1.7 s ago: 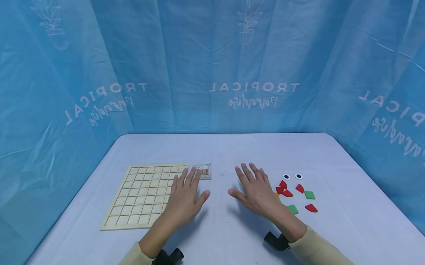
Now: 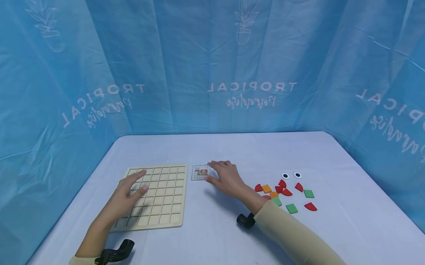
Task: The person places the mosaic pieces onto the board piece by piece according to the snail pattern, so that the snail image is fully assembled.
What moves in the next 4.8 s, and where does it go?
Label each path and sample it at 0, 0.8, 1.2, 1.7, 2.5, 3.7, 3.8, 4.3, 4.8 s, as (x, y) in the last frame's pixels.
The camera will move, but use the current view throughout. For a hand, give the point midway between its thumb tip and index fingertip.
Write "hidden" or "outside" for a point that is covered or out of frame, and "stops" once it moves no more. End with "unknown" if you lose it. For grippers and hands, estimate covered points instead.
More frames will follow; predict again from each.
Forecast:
wooden grid board: (147, 196) (147, 196) (147, 196) (147, 196) (148, 196) (187, 196) (192, 196) (209, 194) (223, 192)
snail pattern card: (201, 172) (201, 172) (201, 172) (201, 173) (201, 173) (235, 172) (238, 172) (251, 172) (262, 171)
left hand: (144, 177) (125, 185) (121, 187) (119, 190) (120, 193) (155, 192) (158, 192) (175, 190) (189, 189)
right hand: (202, 170) (197, 169) (197, 169) (198, 171) (200, 174) (234, 173) (236, 173) (251, 173) (261, 171)

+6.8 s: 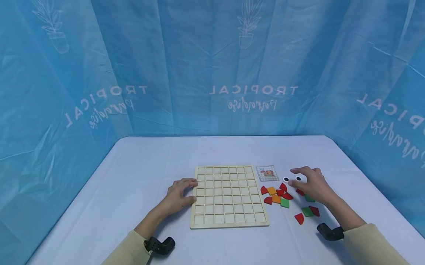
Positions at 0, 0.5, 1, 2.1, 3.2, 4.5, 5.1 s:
red quarter-circle tile: (300, 192) (300, 192) (300, 192) (298, 192) (254, 180) (243, 182) (243, 183)
right hand: (284, 177) (292, 184) (295, 191) (290, 192) (247, 181) (236, 182) (247, 179)

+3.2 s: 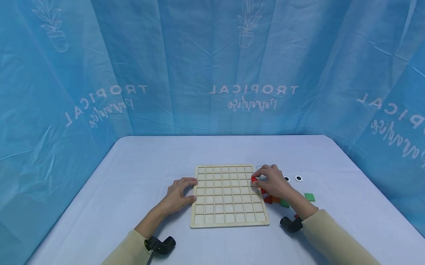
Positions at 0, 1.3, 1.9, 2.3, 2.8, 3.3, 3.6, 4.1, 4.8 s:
red quarter-circle tile: (254, 180) (243, 182) stops
red quarter-circle tile: (280, 192) (280, 192) (280, 192) (280, 192) (280, 192) (280, 192) (279, 189) (259, 187) (245, 188)
right hand: (247, 180) (236, 182) (247, 178) (269, 184) (273, 190) (272, 191) (270, 189) (251, 186) (238, 188)

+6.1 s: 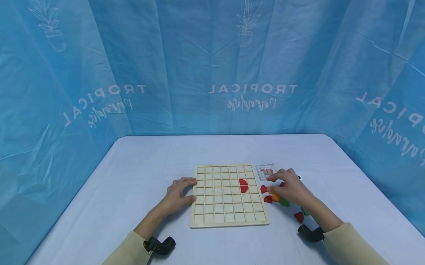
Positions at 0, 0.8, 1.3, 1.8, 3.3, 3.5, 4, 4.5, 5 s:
orange square tile: (276, 198) (276, 198) (276, 198) (274, 194) (234, 179) (235, 180) stops
right hand: (262, 184) (271, 197) (272, 198) (269, 194) (230, 179) (230, 181) (230, 182) (233, 177) (254, 176)

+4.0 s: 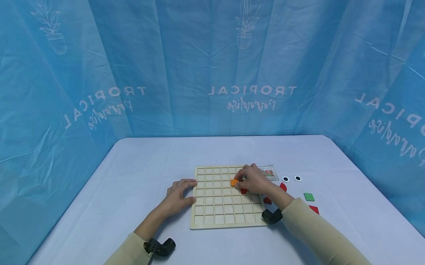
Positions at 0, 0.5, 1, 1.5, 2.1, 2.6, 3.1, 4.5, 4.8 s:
orange square tile: (271, 191) (271, 191) (271, 191) (271, 191) (271, 191) (272, 191) (259, 187) (236, 189) (236, 190)
right hand: (230, 183) (232, 178) (253, 177) (263, 186) (266, 191) (268, 190) (255, 188) (232, 189) (232, 189)

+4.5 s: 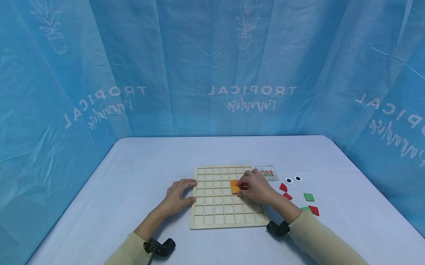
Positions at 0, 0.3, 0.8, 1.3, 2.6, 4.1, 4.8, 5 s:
red quarter-circle tile: (268, 200) (268, 200) (268, 200) (268, 200) (268, 200) (231, 180) (228, 183) (227, 182)
right hand: (232, 189) (232, 189) (232, 189) (251, 183) (264, 200) (227, 180) (224, 182) (223, 182)

